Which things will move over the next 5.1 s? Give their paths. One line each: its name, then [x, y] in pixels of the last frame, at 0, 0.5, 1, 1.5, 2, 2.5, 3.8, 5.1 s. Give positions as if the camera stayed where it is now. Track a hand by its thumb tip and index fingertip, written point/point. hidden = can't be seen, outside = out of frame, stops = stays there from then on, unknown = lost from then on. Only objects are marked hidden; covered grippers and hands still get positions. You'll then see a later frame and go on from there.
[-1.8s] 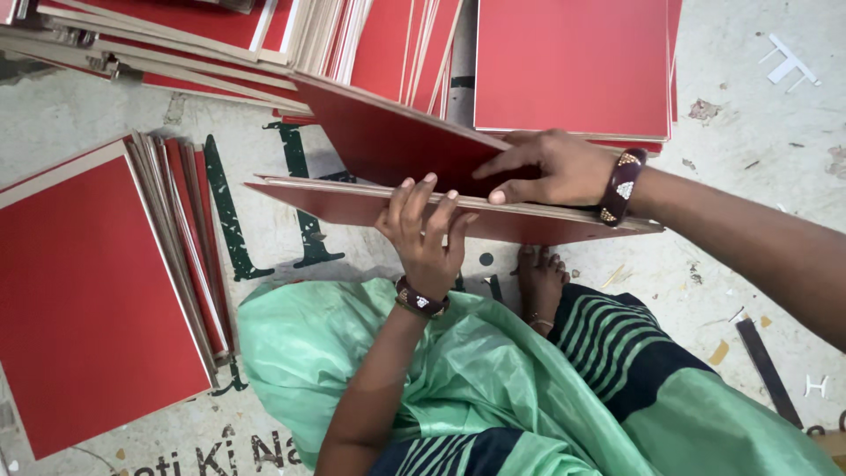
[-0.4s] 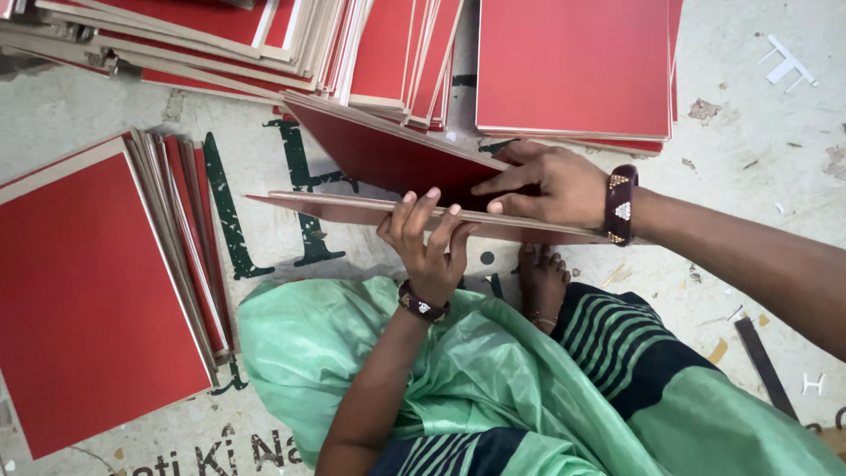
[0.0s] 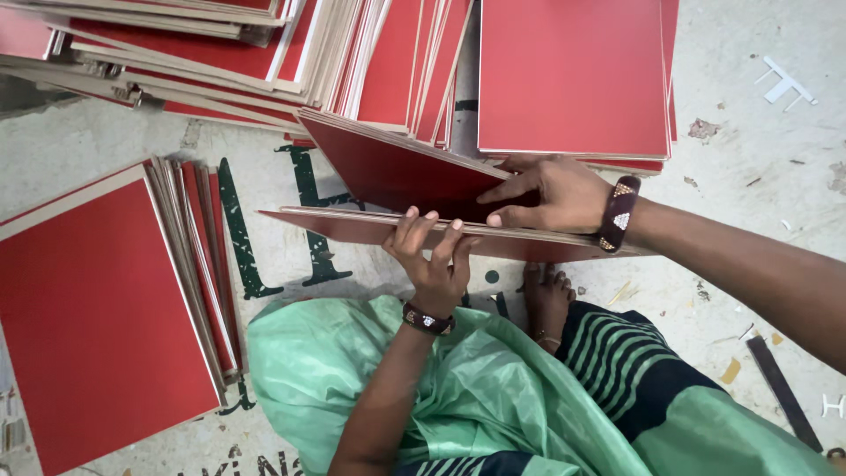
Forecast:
bunch of red cardboard sheets: [443, 198] [450, 192] [441, 190] [439, 188] [459, 198] [446, 198] [467, 196] [466, 189]
left hand: [472, 234]/[458, 223] [476, 238]/[460, 225] [488, 233]/[462, 196] [491, 235]/[469, 198] [477, 278]/[473, 262] [479, 257]/[467, 248] [472, 272]/[457, 269] [468, 277]/[461, 279]
right hand: [495, 225]/[486, 198] [507, 180]/[509, 184] [514, 186]/[510, 185] [515, 192]/[526, 166] [546, 140]/[507, 115] [505, 244]/[494, 190] [537, 172]/[497, 148] [524, 142]/[524, 141]

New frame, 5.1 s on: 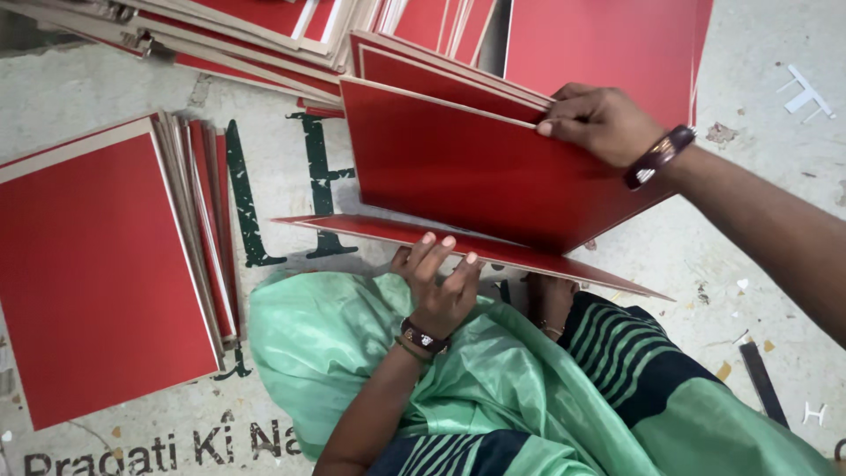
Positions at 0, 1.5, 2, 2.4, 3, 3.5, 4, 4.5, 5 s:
bunch of red cardboard sheets: [482, 172] [462, 171] [463, 175] [467, 177] [464, 175] [462, 172] [459, 178] stops
left hand: [476, 260]/[471, 260] [473, 219]/[483, 201] [466, 236]/[479, 220] [465, 245]/[481, 230] [403, 197]/[391, 180] [344, 157]/[323, 142] [343, 162]/[326, 166] [346, 156]/[327, 158] [334, 137]/[304, 108]
right hand: [545, 129]/[545, 128] [520, 206]/[526, 166] [528, 181]/[528, 174] [539, 164]/[534, 156] [540, 171]/[535, 163] [540, 176]/[539, 170] [540, 181]/[537, 176] [546, 176]/[542, 170] [527, 213]/[534, 180]

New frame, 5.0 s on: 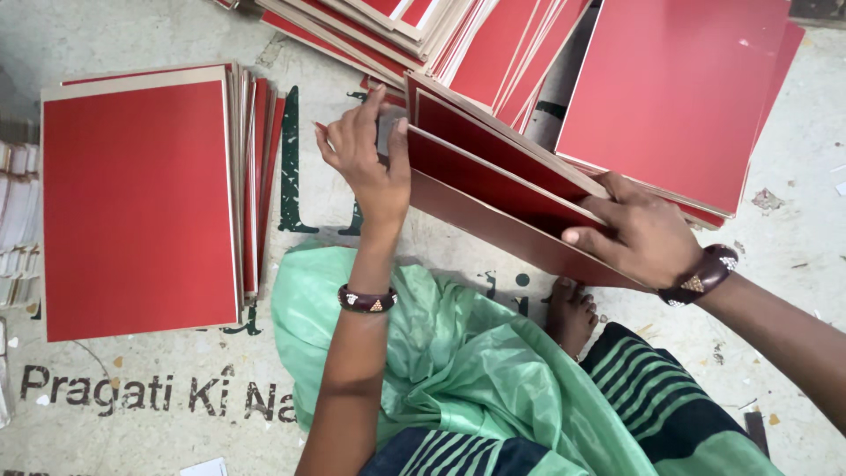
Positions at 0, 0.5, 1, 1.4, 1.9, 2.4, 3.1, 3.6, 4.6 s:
bunch of red cardboard sheets: [516, 192] [504, 200] [519, 199] [507, 206] [531, 224] [536, 206] [529, 139] [147, 166] [134, 204]
left hand: [403, 123]/[383, 90] [354, 134]/[318, 112] [419, 152]/[383, 129] [414, 159]/[402, 121] [419, 168]/[411, 131] [396, 179]/[367, 139] [362, 243]/[348, 208] [148, 310]/[154, 288] [233, 215]/[224, 218]
right hand: [573, 237]/[583, 207] [574, 250]/[584, 206] [586, 236]/[579, 172] [609, 265]/[614, 210] [633, 296]/[675, 261] [661, 251]/[678, 233] [677, 141]/[690, 139] [338, 107]/outside [688, 178]/[714, 167]

